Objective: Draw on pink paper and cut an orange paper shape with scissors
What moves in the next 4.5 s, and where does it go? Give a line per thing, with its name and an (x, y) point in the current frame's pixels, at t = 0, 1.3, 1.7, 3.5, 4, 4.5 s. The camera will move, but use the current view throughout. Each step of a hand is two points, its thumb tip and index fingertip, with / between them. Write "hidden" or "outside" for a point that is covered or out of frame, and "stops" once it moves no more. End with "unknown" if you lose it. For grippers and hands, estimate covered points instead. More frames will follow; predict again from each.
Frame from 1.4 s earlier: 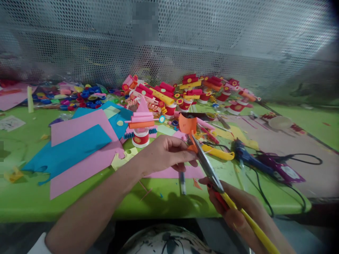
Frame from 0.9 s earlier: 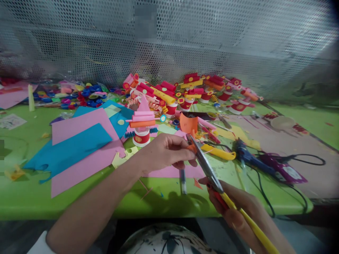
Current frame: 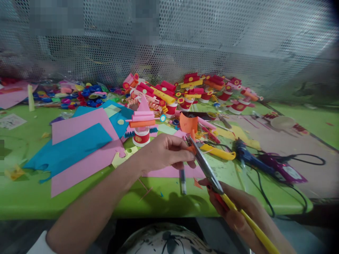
scissors with yellow and red handles: (222, 195) (224, 201) (225, 202) (226, 195) (225, 195) (223, 196)
small orange paper cutout: (191, 150) (186, 153) (185, 152) (196, 154) (194, 153) (192, 154)
left hand: (198, 157)/(193, 160) (188, 159)/(183, 160) (187, 159)/(182, 161) (199, 154)/(190, 153) (196, 154)/(189, 152) (195, 156)/(186, 153)
right hand: (231, 215)/(199, 188) (234, 225)/(201, 196) (232, 221)/(201, 194) (239, 217)/(202, 195) unknown

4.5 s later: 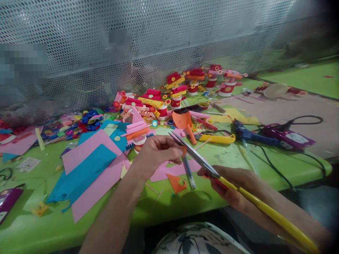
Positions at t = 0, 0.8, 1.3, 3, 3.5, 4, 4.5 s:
scissors with yellow and red handles: (222, 181) (224, 183) (225, 185) hidden hidden (223, 173) (207, 165)
small orange paper cutout: (183, 150) (183, 151) (183, 154) (183, 156) (183, 156) (174, 142) (180, 145)
left hand: (185, 152)/(179, 151) (183, 153)/(179, 152) (185, 157)/(181, 156) (184, 160)/(182, 158) (185, 160)/(182, 158) (177, 143)/(171, 145) (186, 147)/(179, 148)
right hand: (223, 197)/(203, 187) (222, 200)/(200, 179) (223, 203)/(203, 184) unknown

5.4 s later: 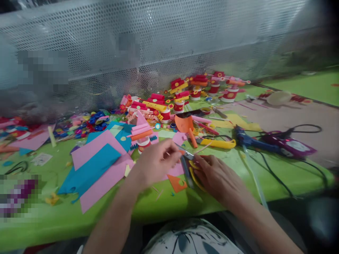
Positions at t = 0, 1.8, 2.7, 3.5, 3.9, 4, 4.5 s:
left hand: (183, 155)/(179, 159) (53, 188)/(53, 189) (75, 181)/(71, 187) (155, 177)/(154, 180) (150, 179)/(149, 185) (150, 180)/(150, 185) (175, 167)/(165, 161)
right hand: (197, 167)/(194, 157) (186, 182)/(180, 175) (192, 182)/(186, 179) (186, 136)/(185, 137) (174, 130)/(174, 130) (173, 128)/(173, 129) (171, 149)/(177, 152)

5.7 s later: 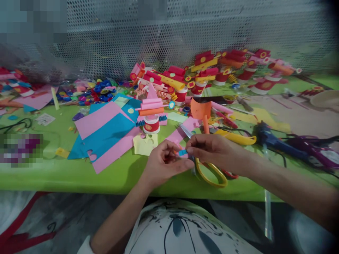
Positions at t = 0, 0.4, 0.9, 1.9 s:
small blue paper piece: (182, 152) (188, 153) (193, 145) (194, 147)
left hand: (193, 161)/(180, 153) (185, 154)/(182, 156) (179, 146)/(175, 157) (194, 150)/(191, 152)
right hand: (183, 153)/(188, 154) (190, 152)/(194, 154) (194, 143)/(203, 149) (195, 146)/(202, 154)

